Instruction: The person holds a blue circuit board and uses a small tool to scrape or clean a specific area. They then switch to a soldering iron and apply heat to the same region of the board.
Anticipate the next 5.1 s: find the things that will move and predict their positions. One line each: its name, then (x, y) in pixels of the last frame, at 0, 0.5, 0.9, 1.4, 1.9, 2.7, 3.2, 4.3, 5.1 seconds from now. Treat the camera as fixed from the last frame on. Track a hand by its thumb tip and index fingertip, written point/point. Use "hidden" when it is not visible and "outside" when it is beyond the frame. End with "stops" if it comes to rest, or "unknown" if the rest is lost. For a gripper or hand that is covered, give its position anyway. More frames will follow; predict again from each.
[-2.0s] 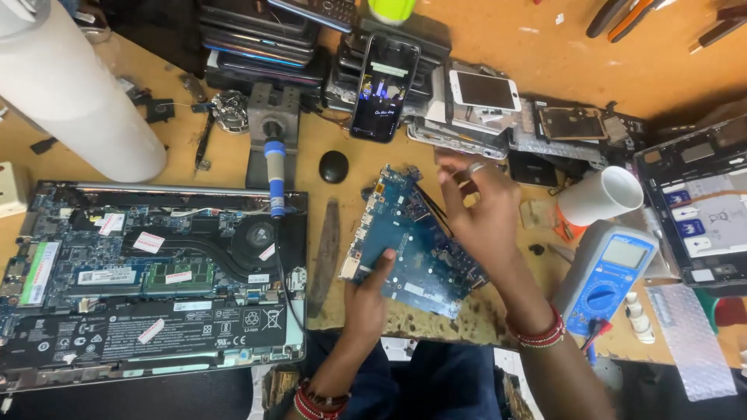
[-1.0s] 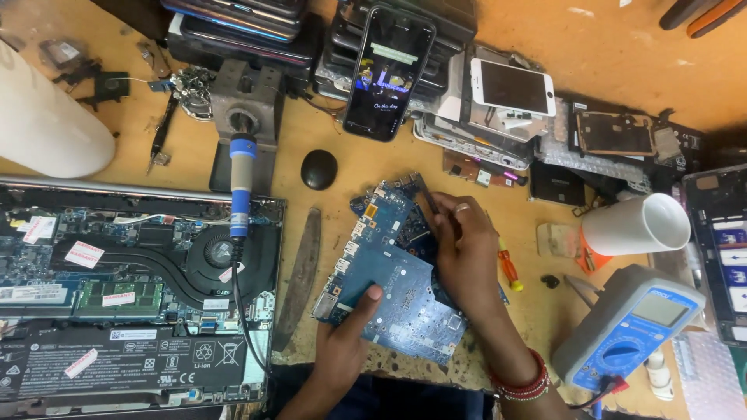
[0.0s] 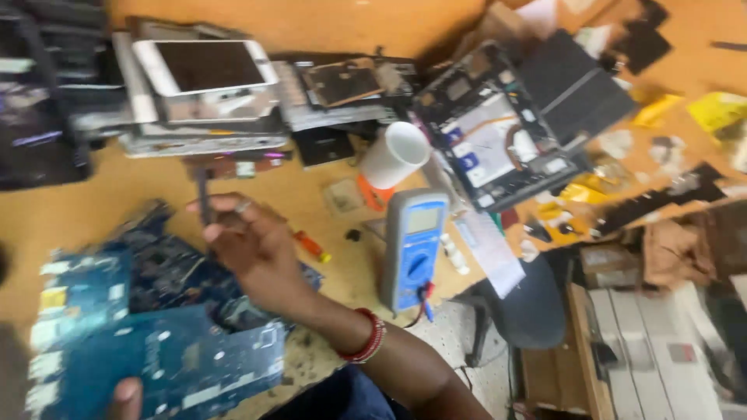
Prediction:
teal-blue L-shaped circuit board: (154, 359) (131, 365) (195, 350) (167, 365) stops
black tweezers: (204, 208) (197, 231) (189, 264) (178, 280) (178, 287) (200, 283) (200, 294) (192, 301) (200, 276)
right hand: (203, 231)/(206, 201) (208, 270)/(203, 235) (182, 269)/(187, 256) (161, 282)/(161, 273) (169, 280)/(166, 290) (159, 288)/(167, 277) (145, 299)/(155, 297) (139, 298)/(126, 286) (157, 276)/(160, 265)

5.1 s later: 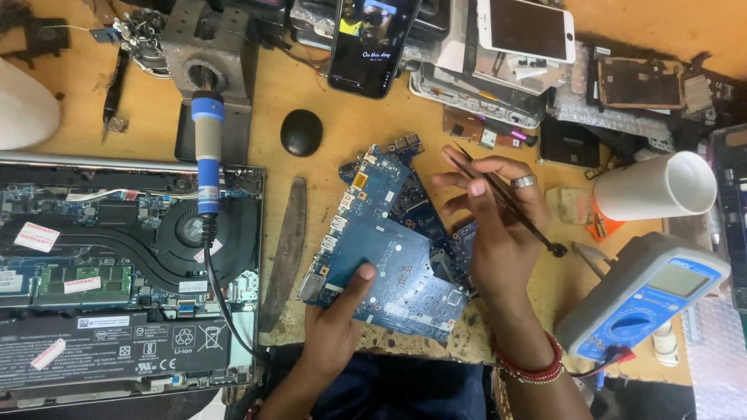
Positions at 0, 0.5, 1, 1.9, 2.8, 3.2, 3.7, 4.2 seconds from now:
black tweezers: (505, 199) (502, 201) (517, 195) (511, 187) (509, 185) (513, 184) stops
right hand: (473, 179)/(473, 170) (472, 188)/(476, 175) (497, 181)/(491, 168) (495, 178)/(486, 165) (501, 176)/(507, 168) (499, 176)/(509, 157) (501, 178)/(517, 164) (508, 176)/(512, 161)

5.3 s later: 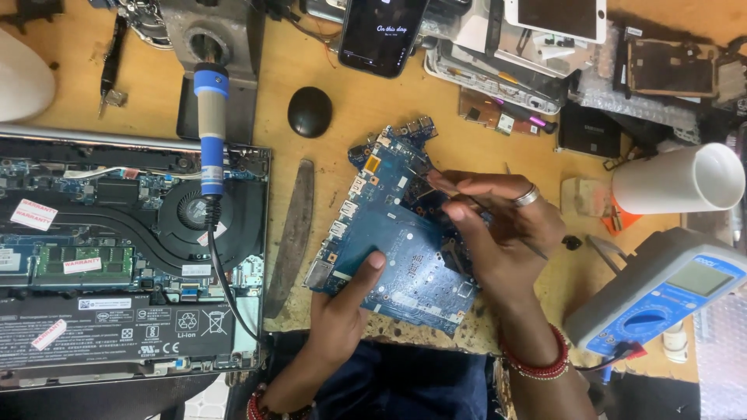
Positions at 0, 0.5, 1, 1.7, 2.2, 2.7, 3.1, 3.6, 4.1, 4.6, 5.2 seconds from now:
teal-blue L-shaped circuit board: (386, 237) (387, 237) (388, 237) (397, 239) (406, 248) (400, 241) (397, 241) (402, 240) (389, 239) stops
black tweezers: (484, 210) (492, 210) (489, 207) (512, 190) (515, 199) (573, 284) (504, 323) (476, 389) (470, 371) (465, 354) (542, 327)
left hand: (360, 288)/(372, 260) (370, 285)/(372, 261) (366, 284)/(373, 259) (369, 293)/(378, 269) (390, 291)/(388, 263) (391, 269)/(375, 227) (380, 285)/(387, 266) (393, 275)/(387, 242) (378, 287)/(384, 263) (390, 266)/(384, 233) (382, 288)/(385, 265)
right hand: (450, 204)/(463, 191) (463, 198)/(470, 190) (460, 195)/(465, 183) (492, 181)/(502, 169) (484, 190)/(494, 180) (523, 257)/(522, 224) (489, 258)/(489, 244) (492, 356)/(480, 334) (500, 336)/(510, 326) (483, 288)/(471, 325) (530, 301)/(500, 232)

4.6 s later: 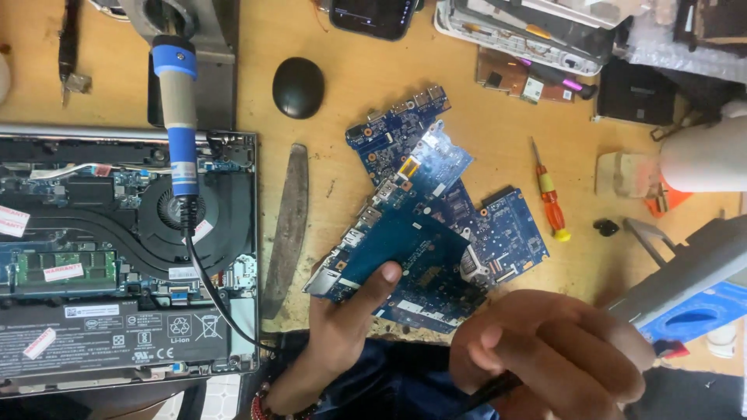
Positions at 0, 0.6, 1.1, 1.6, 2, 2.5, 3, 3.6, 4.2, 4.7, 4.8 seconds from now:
teal-blue L-shaped circuit board: (399, 237) (402, 236) (410, 233) (414, 233) (415, 232) (412, 236) (407, 244) (410, 242) stops
black tweezers: (481, 397) (578, 352) (560, 281) (560, 225) (550, 222) (533, 246) (518, 289) (519, 275) (524, 276) (523, 263) (523, 262)
left hand: (396, 269)/(390, 228) (390, 287)/(392, 263) (383, 278)/(394, 262) (383, 276)/(396, 259) (388, 273)/(396, 260) (394, 276)/(386, 245) (399, 274)/(393, 226) (397, 273)/(393, 228) (405, 283)/(396, 247) (395, 280)/(397, 268) (395, 281)/(396, 267)
right hand: (505, 316)/(489, 355) (564, 320)/(528, 231) (604, 306)/(503, 199) (531, 179)/(523, 164) (517, 186)/(524, 174) (488, 208)/(496, 191) (475, 254)/(472, 239) (478, 242)/(474, 228) (487, 227)/(485, 213) (520, 276)/(494, 205) (515, 257)/(494, 205)

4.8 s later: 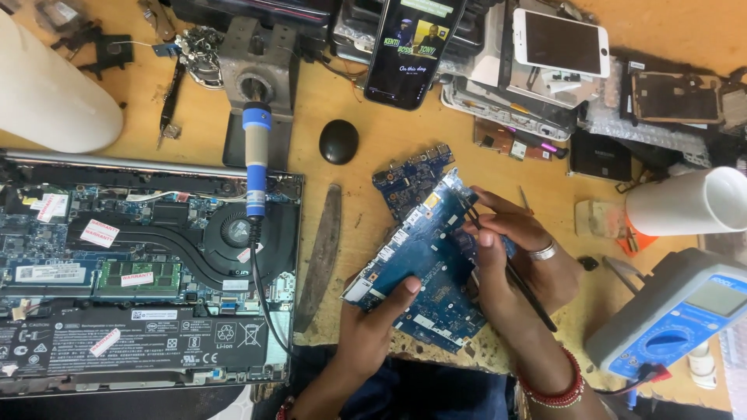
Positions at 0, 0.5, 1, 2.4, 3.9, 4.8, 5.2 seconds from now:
black tweezers: (510, 266) (510, 266) (511, 262) (524, 246) (533, 252) (548, 252) (550, 265)
left hand: (407, 299)/(411, 280) (405, 300)/(412, 281) (400, 299)/(410, 280) (406, 302)/(410, 277) (404, 300)/(409, 279) (391, 299)/(408, 279) (397, 299)/(407, 278)
right hand: (504, 262)/(487, 225) (510, 301)/(484, 225) (509, 260)/(491, 222) (496, 207)/(494, 209) (504, 203)/(501, 212) (523, 212)/(527, 193) (527, 224)/(530, 175)

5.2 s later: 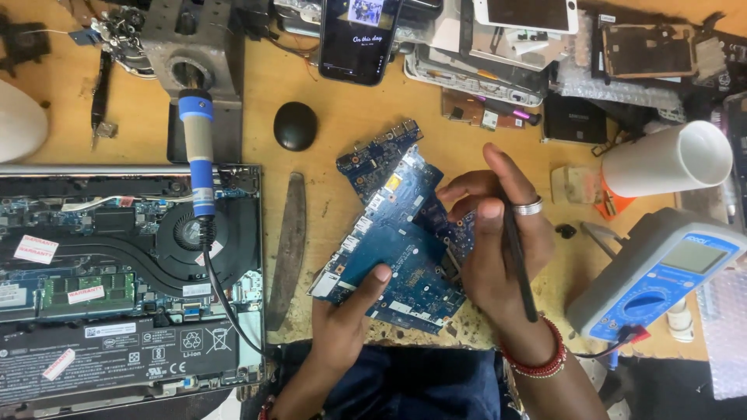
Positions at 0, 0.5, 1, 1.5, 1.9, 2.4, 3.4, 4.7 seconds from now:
black tweezers: (515, 251) (514, 231) (527, 221) (496, 230) (496, 232) (497, 232) (489, 234) (487, 237)
right hand: (488, 209)/(490, 153) (465, 196)/(458, 185) (479, 193)/(482, 184) (440, 218)/(445, 207) (435, 215)/(439, 209) (436, 216)/(439, 209) (427, 216)/(431, 208) (423, 217)/(429, 211)

